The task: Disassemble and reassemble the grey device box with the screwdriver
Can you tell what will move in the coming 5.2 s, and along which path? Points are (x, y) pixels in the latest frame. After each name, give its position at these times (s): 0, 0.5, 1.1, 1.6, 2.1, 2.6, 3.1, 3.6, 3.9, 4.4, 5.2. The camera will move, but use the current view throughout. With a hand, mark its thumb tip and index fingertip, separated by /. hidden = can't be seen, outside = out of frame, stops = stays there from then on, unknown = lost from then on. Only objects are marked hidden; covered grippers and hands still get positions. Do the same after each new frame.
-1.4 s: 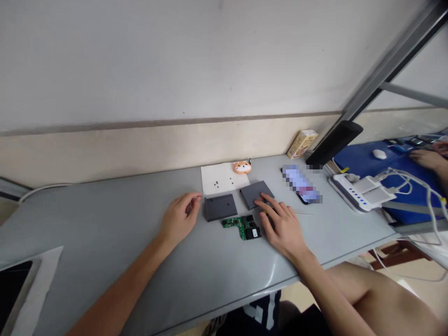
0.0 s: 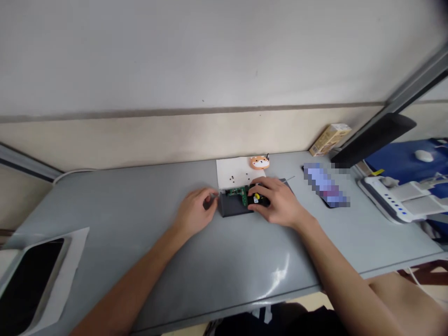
black and yellow screwdriver: (267, 191) (267, 192) (266, 193) (320, 177) (273, 176) (275, 172) (278, 174) (275, 181) (276, 182) (275, 182) (278, 188)
small black screw: (246, 175) (246, 175) (246, 175) (246, 175) (246, 175) (247, 170) (244, 175) (240, 189) (240, 189) (240, 189) hidden
left hand: (216, 199)/(218, 197) (219, 200)/(222, 197) (221, 200)/(223, 196) (251, 211)/(254, 185) (250, 212)/(255, 188) (249, 211)/(254, 189) (246, 204)/(245, 190) (239, 192)/(240, 191) (239, 192)/(239, 191) (238, 192)/(240, 191) (249, 211)/(254, 189)
right hand: (250, 206)/(248, 197) (248, 208)/(249, 200) (252, 213)/(247, 198) (343, 162)/(314, 163) (276, 171)/(272, 172) (282, 168)/(275, 169) (297, 164)/(283, 170) (291, 168)/(279, 176) (293, 168)/(281, 177) (291, 168)/(280, 177) (282, 175)/(278, 186)

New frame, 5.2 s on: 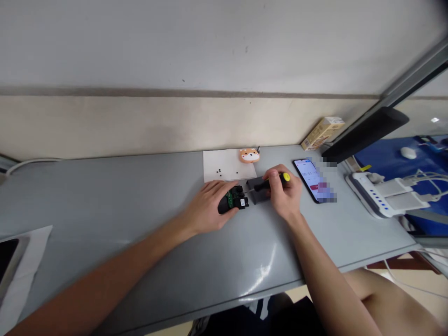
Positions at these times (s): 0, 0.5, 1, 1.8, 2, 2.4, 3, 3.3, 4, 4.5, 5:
black and yellow screwdriver: (265, 185) (268, 186) (267, 187) (262, 189) (262, 190) (261, 189) (250, 172) (252, 167) (257, 170) (249, 171) (256, 176)
left hand: (235, 207)/(240, 184) (235, 207)/(240, 187) (235, 206)/(240, 186) (235, 207)/(239, 191) (235, 207)/(238, 193) (235, 207)/(238, 193) (235, 207)/(238, 197) stops
right hand: (270, 170)/(265, 182) (279, 171)/(271, 182) (279, 173)/(271, 184) (266, 177)/(263, 187) (266, 176)/(263, 187) (267, 175)/(265, 188) (244, 153)/(242, 158) (266, 146)/(250, 156) (264, 152)/(263, 163) (262, 153)/(252, 158) (259, 163)/(271, 169)

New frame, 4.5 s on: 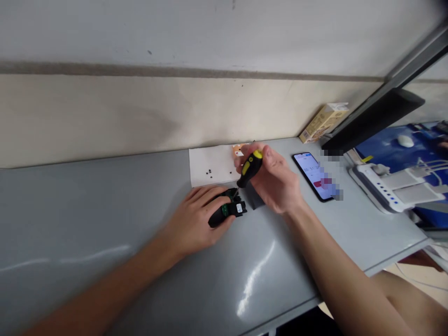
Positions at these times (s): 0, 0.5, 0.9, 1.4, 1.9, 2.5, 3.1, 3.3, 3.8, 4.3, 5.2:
black and yellow screwdriver: (247, 173) (256, 179) (263, 172) (258, 172) (254, 174) (261, 174) (261, 175) (266, 171) (260, 165) (260, 167) (254, 171)
small black screw: (231, 173) (231, 173) (231, 173) (231, 173) (231, 173) (231, 173) (231, 173) (231, 173) (229, 173) (219, 186) (216, 188)
left hand: (229, 213)/(234, 203) (228, 214)/(234, 204) (232, 214)/(233, 205) (230, 214)/(232, 203) (231, 214)/(233, 205) (232, 213)/(235, 202) (231, 212)/(235, 202) (230, 213)/(234, 202) (211, 194)/(217, 192) (202, 188)/(208, 182) (212, 192)/(215, 193)
right hand: (264, 148)/(250, 155) (261, 163)/(275, 168) (278, 140)/(261, 154) (273, 145)/(266, 163) (266, 152)/(264, 162) (259, 151)/(265, 161) (260, 148)/(258, 162) (272, 142)/(260, 163) (263, 144)/(256, 162) (278, 136)/(262, 164) (272, 140)/(259, 167)

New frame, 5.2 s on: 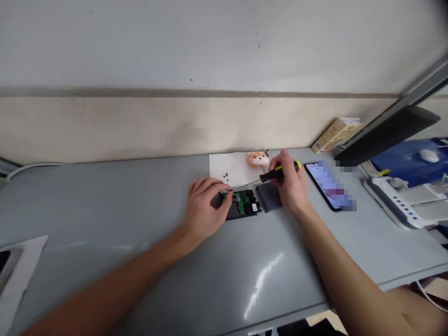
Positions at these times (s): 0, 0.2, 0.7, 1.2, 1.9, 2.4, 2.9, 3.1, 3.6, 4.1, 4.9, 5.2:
black and yellow screwdriver: (269, 175) (268, 176) (260, 180) (258, 181) (240, 176) (246, 177) (248, 176) (247, 177) (248, 172) (241, 173) (245, 168) (250, 174)
left hand: (229, 192)/(232, 193) (227, 194)/(232, 190) (213, 189)/(222, 183) (217, 193)/(225, 193) (221, 194)/(226, 198) (221, 192)/(226, 195) stops
right hand: (286, 149)/(273, 172) (282, 151)/(271, 173) (268, 158)/(261, 176) (261, 161)/(258, 180) (227, 154)/(241, 175) (238, 154)/(246, 176) (243, 152)/(247, 174) (241, 153)/(247, 175) (244, 148)/(240, 156) (241, 151)/(251, 160) (264, 139)/(245, 148) (261, 140)/(256, 156)

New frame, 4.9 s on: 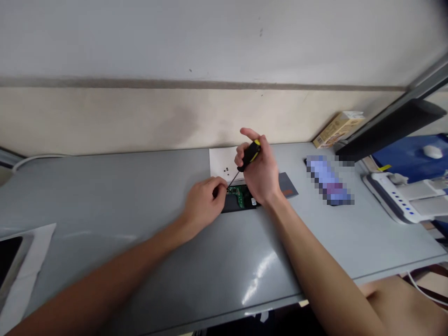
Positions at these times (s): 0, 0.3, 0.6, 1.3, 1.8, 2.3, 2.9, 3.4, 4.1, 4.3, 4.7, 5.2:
black and yellow screwdriver: (244, 161) (249, 167) (242, 164) (248, 164) (239, 163) (307, 195) (298, 210) (324, 152) (259, 169) (269, 169) (275, 173) (271, 175)
green circuit board: (242, 196) (242, 196) (242, 196) (242, 196) (241, 197) (251, 202) (249, 196) hidden hidden hidden hidden hidden
grey device box base tray: (238, 199) (238, 199) (238, 199) (239, 198) (238, 198) (247, 203) (252, 201) (257, 205) (255, 202) (254, 199) (250, 193) (252, 193)
grey device box cover: (281, 187) (281, 187) (281, 187) (281, 187) (281, 187) (278, 192) (270, 200) (259, 201) (256, 197) (254, 193) (251, 185) (253, 185)
left hand: (220, 187)/(228, 189) (220, 186)/(228, 188) (220, 187)/(227, 189) (220, 187)/(228, 189) (220, 188)/(226, 191) (236, 197)/(240, 188) (247, 223)/(243, 189) (249, 222)/(244, 192) (245, 208)/(237, 197) (241, 198)/(235, 198) (231, 187)/(235, 195) (231, 189)/(240, 186)
right hand: (264, 132)/(245, 141) (260, 133)/(255, 150) (253, 137)/(247, 148) (261, 133)/(252, 143) (253, 136)/(237, 137) (291, 207)/(277, 178) (282, 217)/(271, 191) (355, 126)/(312, 142) (268, 154)/(263, 166) (283, 151)/(277, 164) (286, 154)/(282, 167) (282, 157)/(278, 169)

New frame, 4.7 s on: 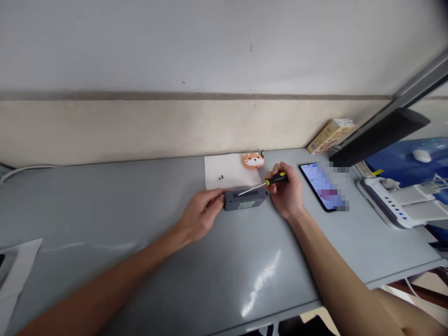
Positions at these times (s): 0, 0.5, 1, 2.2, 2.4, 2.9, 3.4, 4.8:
black and yellow screwdriver: (270, 181) (265, 183) (268, 185) (256, 176) (252, 177) (263, 177) (277, 183) (279, 185)
grey device box base tray: (245, 202) (247, 202) (247, 202) (249, 203) (244, 204) (235, 208) (239, 206) (242, 205)
grey device box cover: (246, 193) (247, 193) (248, 194) (248, 195) (243, 196) (236, 200) (241, 199) (244, 199)
left hand: (225, 196)/(230, 204) (226, 198)/(235, 195) (226, 202)/(232, 192) (228, 207)/(233, 207) (225, 208)/(229, 207) (224, 211)/(232, 205) (228, 207)/(239, 207) (234, 208)/(249, 205)
right hand: (280, 162)/(276, 175) (276, 165)/(273, 177) (280, 165)/(276, 178) (267, 164)/(260, 173) (261, 169)/(256, 176) (277, 162)/(274, 172) (286, 169)/(287, 177) (288, 168)/(289, 177)

